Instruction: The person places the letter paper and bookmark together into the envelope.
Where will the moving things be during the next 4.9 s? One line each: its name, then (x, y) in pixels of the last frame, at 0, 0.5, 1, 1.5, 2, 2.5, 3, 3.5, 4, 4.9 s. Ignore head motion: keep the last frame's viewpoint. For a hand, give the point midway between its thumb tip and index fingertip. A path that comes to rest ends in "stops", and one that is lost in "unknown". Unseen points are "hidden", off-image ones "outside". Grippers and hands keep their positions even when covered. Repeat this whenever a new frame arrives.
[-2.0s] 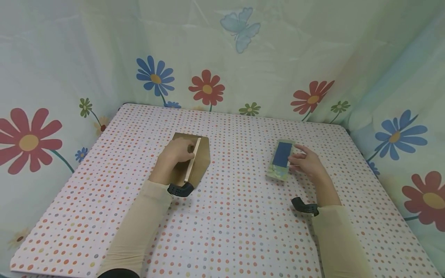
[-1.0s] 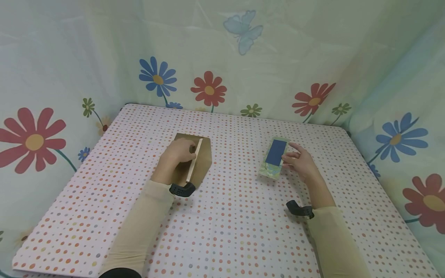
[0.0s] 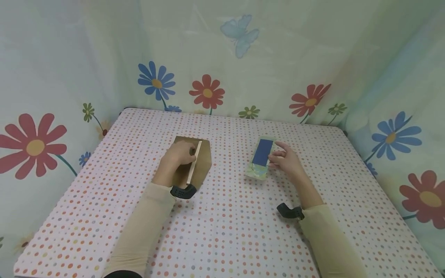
green and blue bookmark: (260, 158) (248, 157) (235, 157) (228, 156) (219, 157) (209, 158) (203, 161) (200, 161) stops
right hand: (283, 148) (270, 146) (257, 146) (249, 145) (240, 145) (230, 147) (224, 149) (220, 150) (218, 152) (215, 154)

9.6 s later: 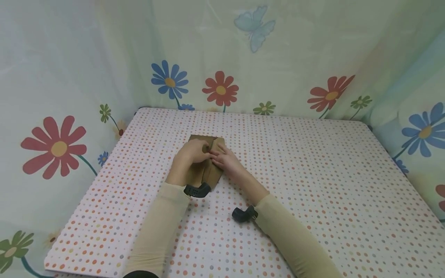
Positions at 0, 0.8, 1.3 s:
left hand: (219, 149) (219, 128) (231, 136)
right hand: (227, 150) (257, 142) (269, 147)

